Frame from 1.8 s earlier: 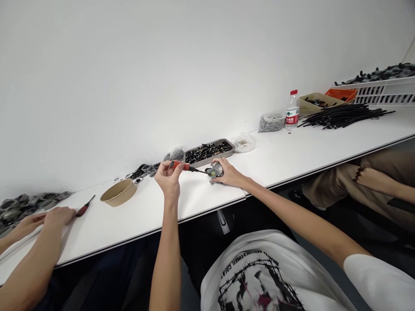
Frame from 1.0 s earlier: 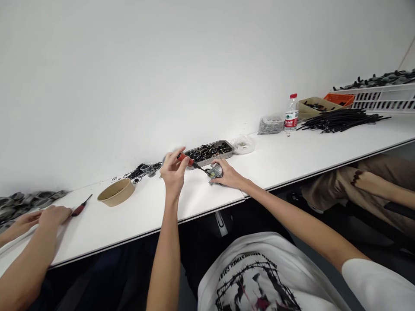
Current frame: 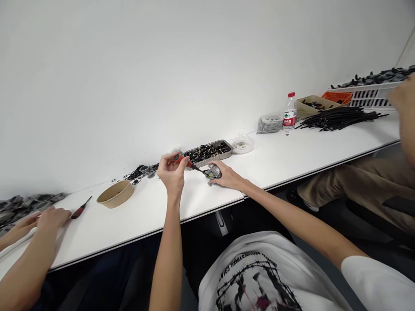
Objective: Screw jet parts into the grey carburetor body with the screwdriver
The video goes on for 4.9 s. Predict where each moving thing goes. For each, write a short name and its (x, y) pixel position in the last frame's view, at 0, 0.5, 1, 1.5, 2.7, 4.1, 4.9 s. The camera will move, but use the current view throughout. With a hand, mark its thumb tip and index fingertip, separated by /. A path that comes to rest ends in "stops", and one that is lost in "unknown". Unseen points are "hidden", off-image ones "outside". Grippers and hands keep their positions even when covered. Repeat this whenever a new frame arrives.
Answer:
left hand: (187, 157)/(178, 155) (189, 159)/(178, 159) (184, 161)/(180, 157) (183, 160)/(181, 151) (182, 161)/(180, 150) (187, 157)/(183, 147) (188, 158)/(184, 149)

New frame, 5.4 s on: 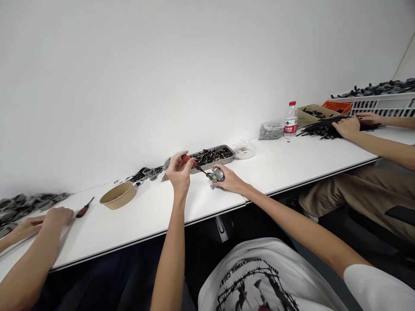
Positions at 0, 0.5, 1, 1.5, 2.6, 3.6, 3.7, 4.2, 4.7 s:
left hand: (193, 157)/(186, 152) (194, 157)/(187, 154) (192, 158)/(188, 150) (192, 159)/(183, 156) (187, 160)/(184, 152) (183, 160)/(179, 156) stops
right hand: (212, 184)/(212, 167) (213, 185)/(212, 168) (212, 185)/(212, 168) (213, 185)/(212, 167) (213, 185)/(214, 171) (213, 185)/(211, 180) (213, 185)/(213, 180) stops

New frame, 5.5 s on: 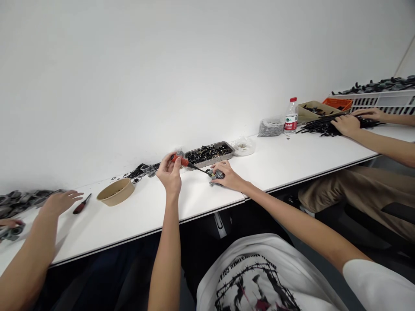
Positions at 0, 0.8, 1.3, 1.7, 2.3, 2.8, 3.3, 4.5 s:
red-handled screwdriver: (189, 164) (195, 162) (196, 160) (195, 161) (198, 160) (196, 160) (195, 160) (200, 158)
left hand: (180, 157)/(176, 153) (191, 153)/(185, 151) (195, 150)/(184, 154) (193, 155)/(190, 152) (197, 151)/(192, 149) (192, 151)/(190, 151) (187, 153)/(190, 151) (195, 150)/(197, 148)

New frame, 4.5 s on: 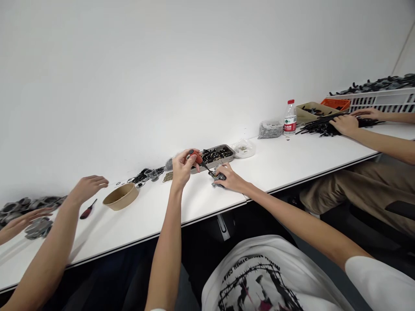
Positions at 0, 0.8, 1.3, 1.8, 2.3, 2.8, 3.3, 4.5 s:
red-handled screwdriver: (201, 162) (201, 161) (192, 162) (186, 175) (187, 177) (187, 177) (187, 177) (191, 174)
grey carburetor body: (219, 177) (220, 176) (216, 178) (213, 177) (221, 176) (262, 154) (289, 146) (372, 115)
left hand: (196, 154)/(199, 152) (199, 154)/(195, 156) (182, 153)/(184, 153) (177, 170)/(178, 172) (178, 173)/(179, 173) (178, 173)/(178, 173) (178, 172)/(180, 173) (188, 174)/(184, 173)
right hand: (215, 182)/(216, 177) (215, 182)/(216, 177) (215, 182)/(216, 175) (212, 182)/(214, 172) (215, 177)/(220, 172) (265, 152)/(262, 149) (295, 138)/(290, 139) (231, 161)/(228, 159)

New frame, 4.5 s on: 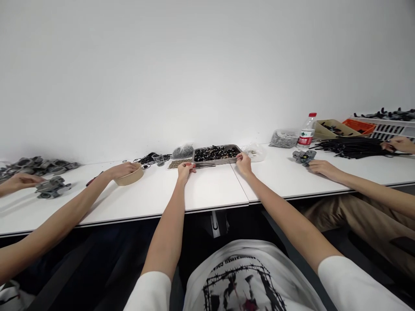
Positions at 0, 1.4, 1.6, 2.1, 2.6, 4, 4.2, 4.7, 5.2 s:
red-handled screwdriver: (196, 166) (205, 168) stops
left hand: (194, 165)/(190, 163) (204, 170)/(202, 167) stops
right hand: (239, 161)/(236, 158) (240, 161)/(236, 160) (240, 161)/(236, 160) (240, 163)/(236, 160) (237, 167)/(231, 166) (231, 166)/(233, 166) stops

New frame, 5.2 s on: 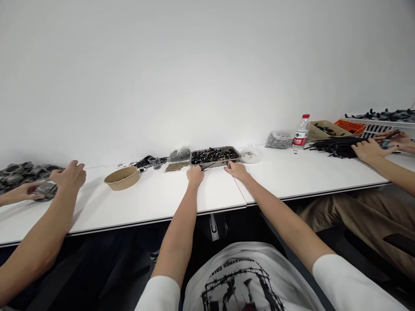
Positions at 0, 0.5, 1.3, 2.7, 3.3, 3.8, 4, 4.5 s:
red-handled screwdriver: (203, 168) (203, 169) (193, 171) (186, 171) stops
left hand: (200, 171)/(199, 171) (203, 170)/(199, 171) (191, 174)/(189, 173) (186, 172)/(183, 174) stops

